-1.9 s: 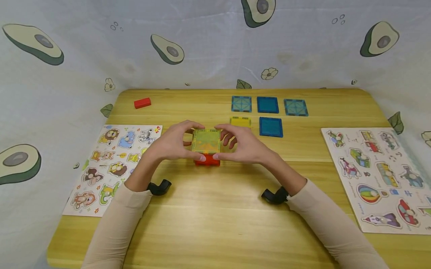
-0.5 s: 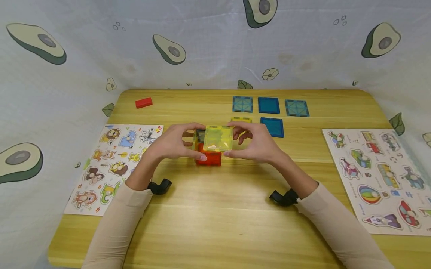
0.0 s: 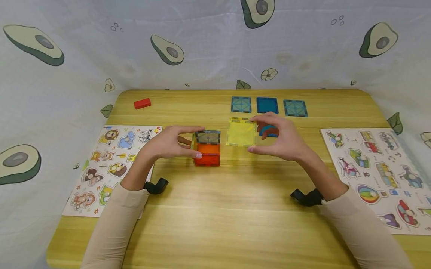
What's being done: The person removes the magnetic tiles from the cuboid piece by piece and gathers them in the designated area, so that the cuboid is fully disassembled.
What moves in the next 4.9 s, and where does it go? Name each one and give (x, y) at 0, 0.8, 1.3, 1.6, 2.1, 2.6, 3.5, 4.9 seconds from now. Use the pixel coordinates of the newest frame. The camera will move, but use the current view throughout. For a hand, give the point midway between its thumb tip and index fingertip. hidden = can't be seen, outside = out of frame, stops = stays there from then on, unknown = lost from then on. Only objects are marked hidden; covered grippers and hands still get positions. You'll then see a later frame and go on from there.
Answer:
yellow square magnetic tile: (242, 134) (292, 127) (302, 127) (301, 130) stops
right hand: (258, 134) (309, 127) (318, 127) (317, 129) (316, 130) (294, 127) (237, 142) (217, 157)

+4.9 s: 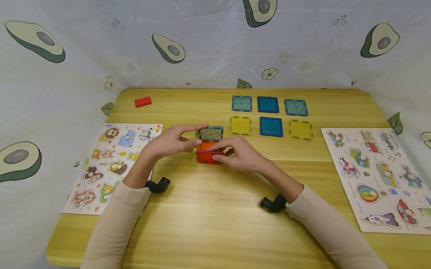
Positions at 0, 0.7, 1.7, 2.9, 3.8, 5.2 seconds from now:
red square magnetic tile: (210, 157) (216, 156) (240, 148) (240, 154) stops
left hand: (213, 134) (214, 136) (205, 139) (202, 139) (201, 141) (204, 138)
right hand: (218, 156) (229, 153) (251, 140) (249, 156) (244, 137) (217, 130)

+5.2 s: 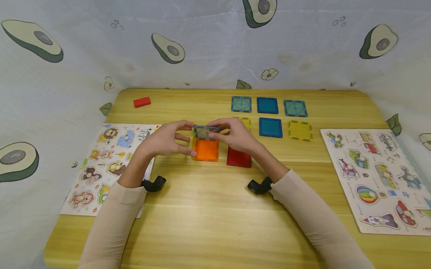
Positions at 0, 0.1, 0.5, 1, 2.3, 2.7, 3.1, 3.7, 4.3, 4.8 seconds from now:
light blue square magnetic tile: (206, 132) (206, 132) (209, 130) (229, 129) (275, 149) (275, 150) (273, 153) stops
right hand: (216, 131) (216, 131) (221, 127) (243, 125) (288, 141) (285, 152) (284, 154) (284, 154) (268, 145) (235, 142)

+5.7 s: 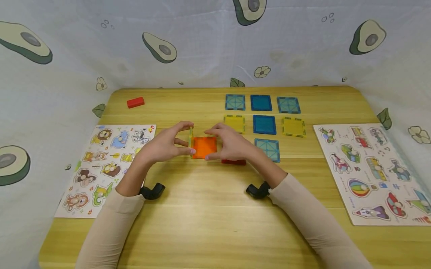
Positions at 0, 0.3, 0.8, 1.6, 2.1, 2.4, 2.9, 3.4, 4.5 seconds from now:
orange square magnetic tile: (204, 147) (204, 148) (203, 149) (223, 141) (255, 138) (274, 139) (292, 145) (299, 150) (299, 152)
yellow square magnetic tile: (191, 139) (191, 139) (190, 141) (189, 141) (190, 142) (190, 142) (191, 142) (191, 144) (222, 169)
left hand: (202, 138) (202, 138) (201, 140) (200, 140) (201, 141) (201, 141) (202, 142) (201, 142) (238, 172)
right hand: (212, 146) (209, 148) (209, 150) (228, 143) (261, 140) (279, 140) (298, 146) (304, 152) (303, 154)

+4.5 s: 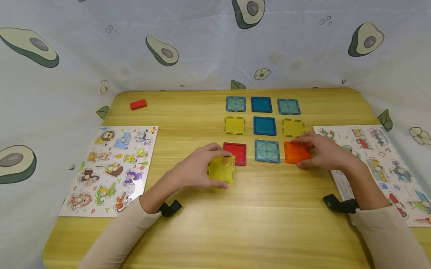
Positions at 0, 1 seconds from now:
yellow square magnetic tile: (222, 169) (234, 185)
left hand: (238, 172) (250, 188)

